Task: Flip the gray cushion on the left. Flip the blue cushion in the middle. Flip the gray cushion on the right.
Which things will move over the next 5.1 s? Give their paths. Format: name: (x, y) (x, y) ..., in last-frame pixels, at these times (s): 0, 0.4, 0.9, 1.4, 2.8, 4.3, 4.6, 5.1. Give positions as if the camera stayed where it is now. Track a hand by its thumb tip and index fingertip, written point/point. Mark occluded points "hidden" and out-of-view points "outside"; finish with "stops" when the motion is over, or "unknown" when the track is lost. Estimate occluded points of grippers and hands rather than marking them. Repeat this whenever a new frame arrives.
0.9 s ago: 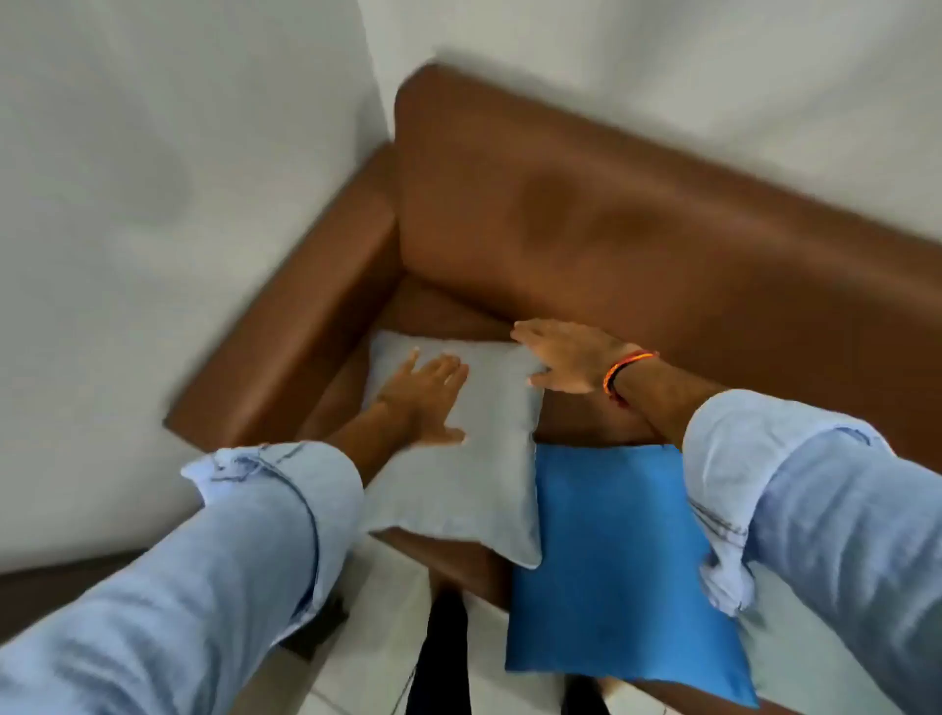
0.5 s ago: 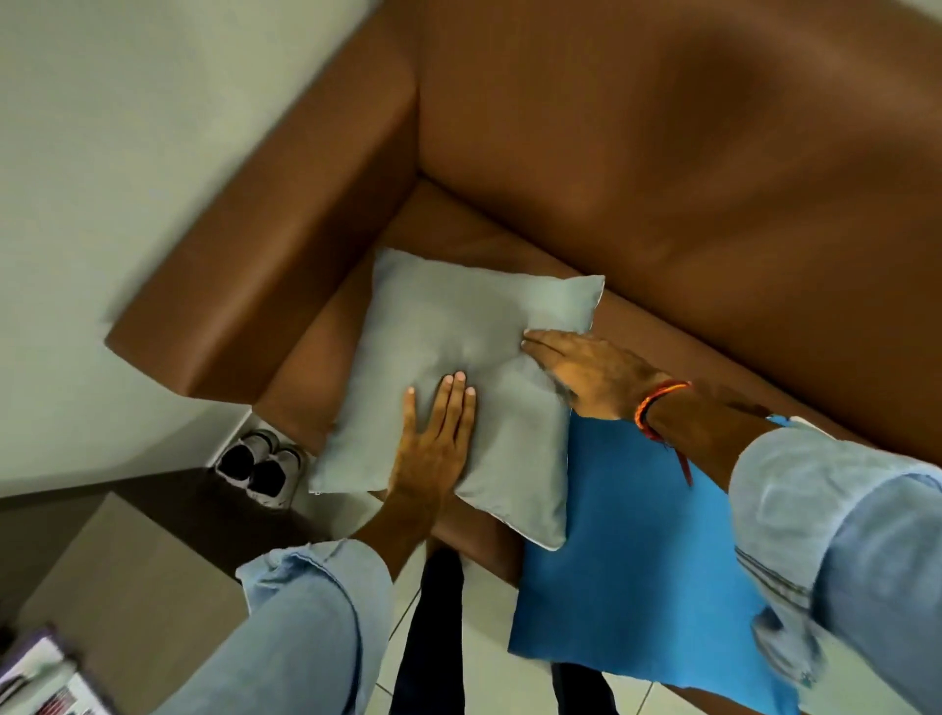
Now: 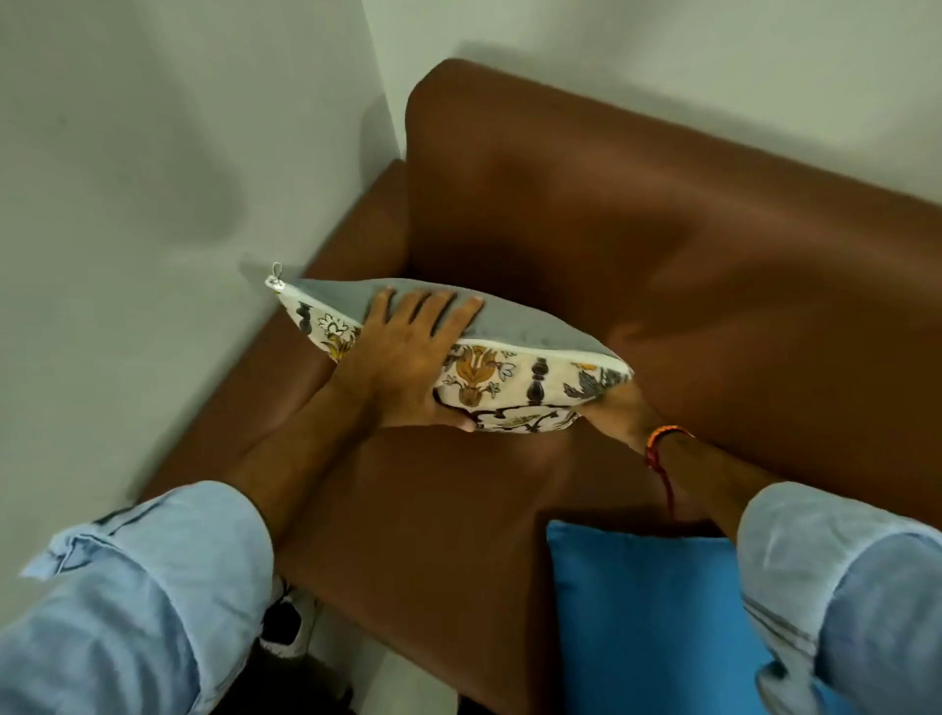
gray-backed cream floral cushion: (456, 357) (507, 321) (524, 313) (674, 530) stops
blue cushion with fan pattern: (655, 627) (655, 627) (655, 627) (655, 627) (766, 429) (797, 430) stops
left hand: (481, 417)/(469, 300) (508, 288)/(476, 238) (497, 282)/(454, 229) (727, 667)/(728, 567) (811, 445)/(779, 353) outside outside outside
right hand: (549, 408)/(559, 355) (587, 249)/(590, 273) (599, 245)/(610, 272) (720, 503)/(734, 508) (906, 439)/(907, 390) outside outside outside

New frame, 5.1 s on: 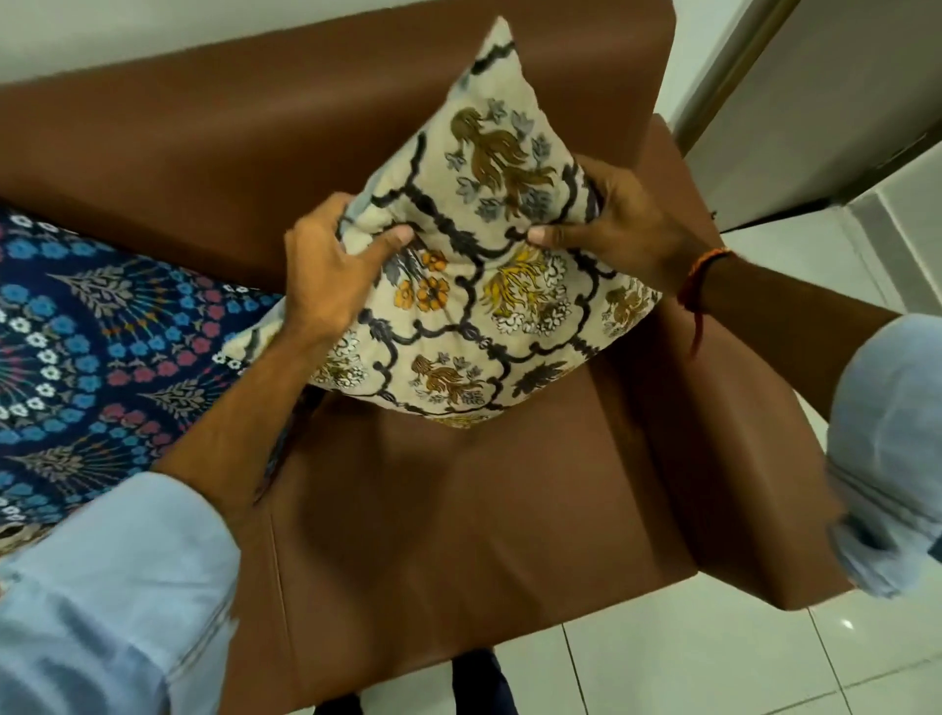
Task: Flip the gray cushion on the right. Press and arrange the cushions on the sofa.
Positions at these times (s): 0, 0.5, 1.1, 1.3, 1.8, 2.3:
left hand: (410, 227)/(380, 211) (453, 279)/(424, 222) (385, 259)/(334, 200) (258, 292)/(191, 233) (65, 380)/outside outside
right hand: (539, 247)/(536, 188) (520, 255)/(562, 184) (563, 238)/(585, 189) (456, 266)/(485, 212) (91, 367)/(98, 309) outside

